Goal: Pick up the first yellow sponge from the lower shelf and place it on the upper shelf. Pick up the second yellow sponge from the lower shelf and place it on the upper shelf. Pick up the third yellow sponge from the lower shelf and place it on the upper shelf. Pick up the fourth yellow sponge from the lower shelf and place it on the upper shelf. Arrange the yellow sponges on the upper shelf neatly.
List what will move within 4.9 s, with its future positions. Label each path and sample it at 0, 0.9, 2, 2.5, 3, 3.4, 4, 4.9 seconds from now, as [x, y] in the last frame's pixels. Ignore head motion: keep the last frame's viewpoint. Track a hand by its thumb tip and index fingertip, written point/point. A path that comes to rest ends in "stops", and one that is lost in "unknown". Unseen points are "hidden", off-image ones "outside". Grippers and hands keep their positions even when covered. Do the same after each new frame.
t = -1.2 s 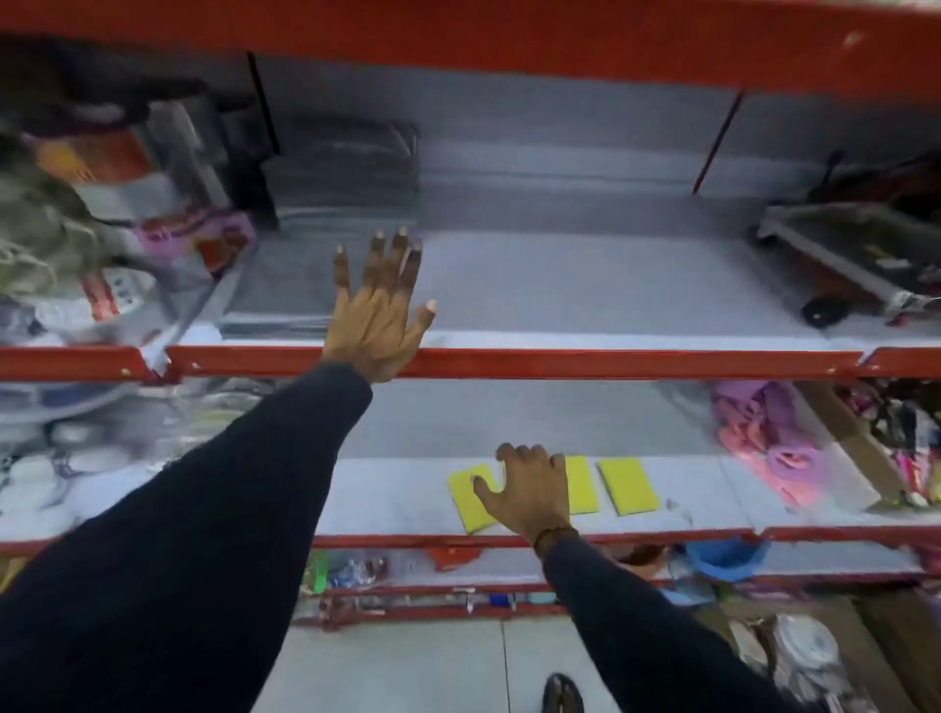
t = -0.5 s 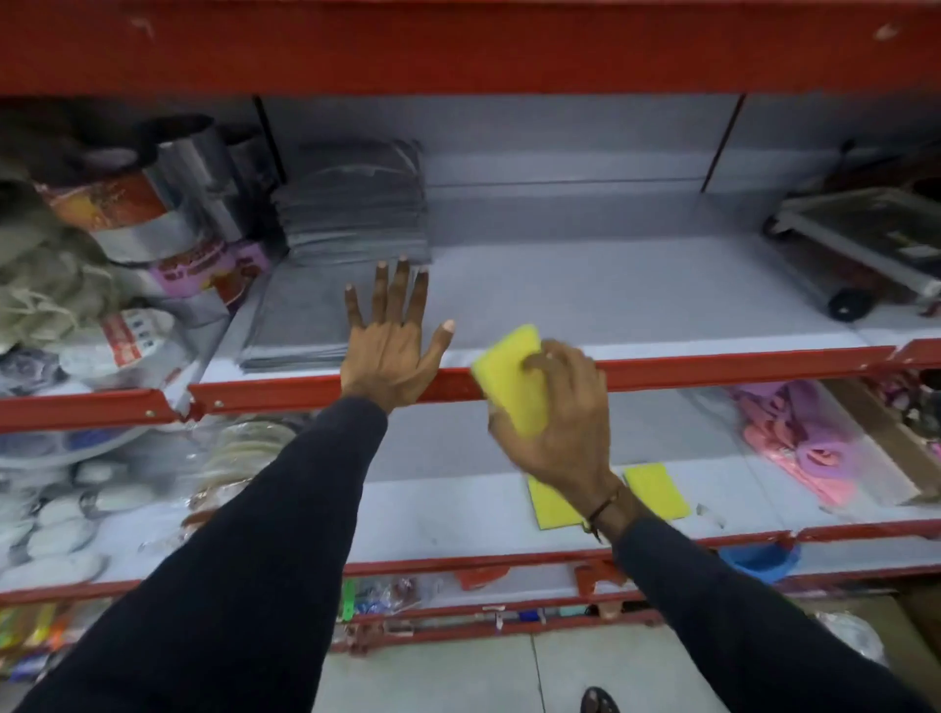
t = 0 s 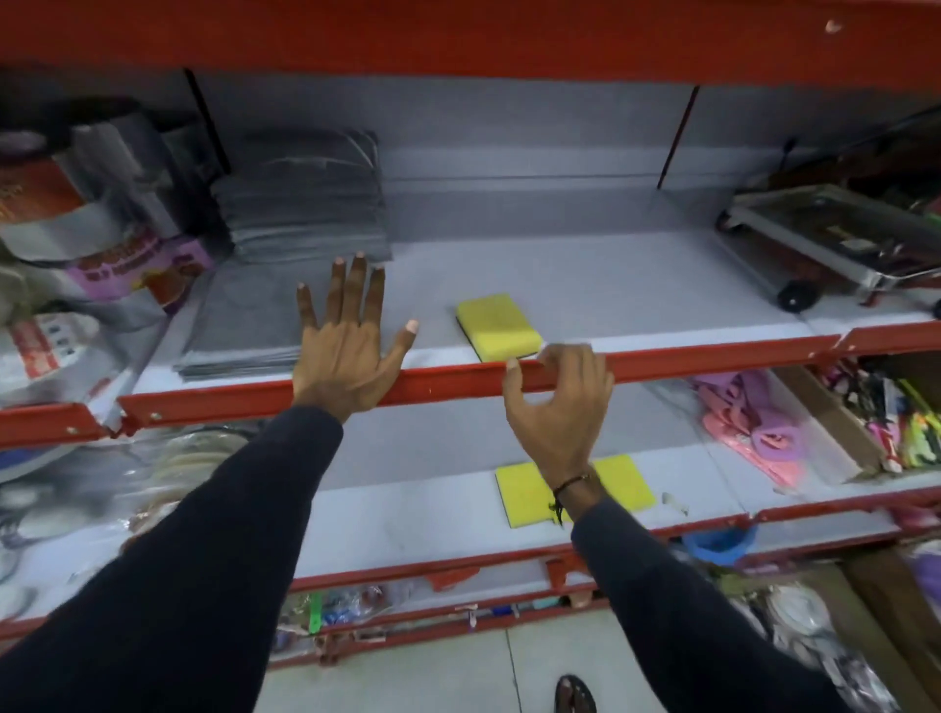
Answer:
yellow sponge: [525, 492] [543, 319] [569, 327] stops
yellow sponge: [576, 495] [576, 495] [525, 478] [643, 319] stops
yellow sponge: [622, 482] [622, 482] [622, 482] [622, 482] [617, 480] [733, 370] [814, 317] [814, 317]
left hand: [407, 324]/[371, 266] [412, 324]/[372, 267] [412, 324]/[375, 268] [411, 325]/[373, 269] [407, 329]/[379, 267] [406, 329]/[366, 288] [553, 357]/[506, 297] [540, 397]/[533, 343]
right hand: [520, 359]/[543, 362] [534, 348]/[548, 328] [530, 513]/[535, 475] [645, 325]/[650, 324] [614, 518]/[622, 492] [714, 422]/[736, 388] [679, 296]/[656, 301] [662, 314]/[637, 329]

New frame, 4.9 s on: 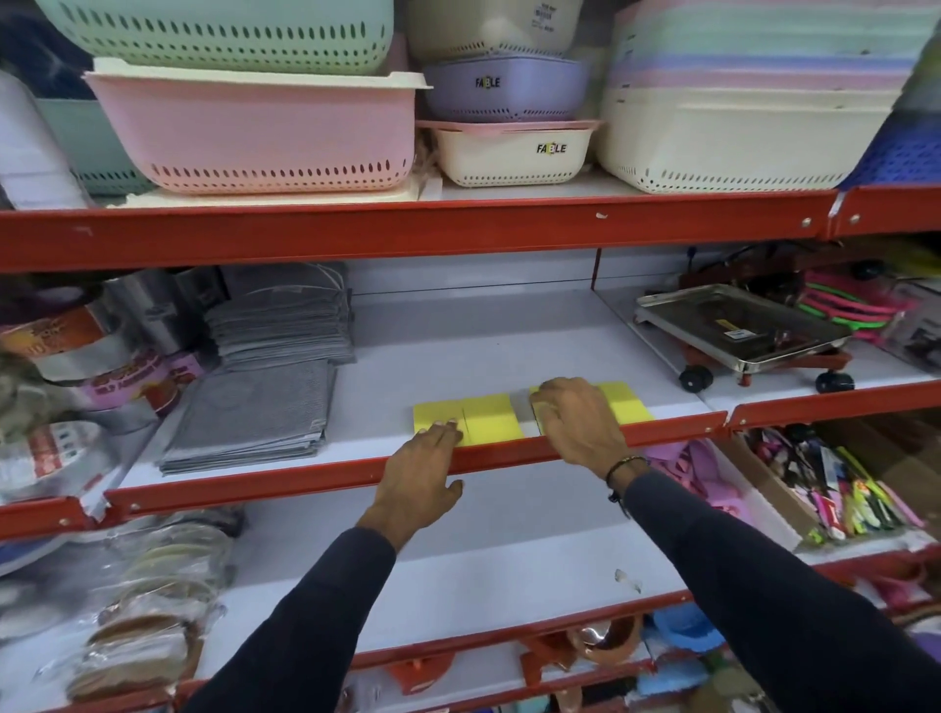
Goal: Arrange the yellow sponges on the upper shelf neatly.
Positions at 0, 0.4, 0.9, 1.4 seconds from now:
yellow sponge: [622, 403] [622, 403] [607, 407] [588, 423]
left hand: [462, 476]/[457, 429] [465, 476]/[458, 421] [468, 487]/[458, 423] [490, 495]/[462, 429]
right hand: [548, 402]/[540, 414] [551, 422]/[545, 429] [609, 420]/[612, 427] [560, 443]/[570, 446]

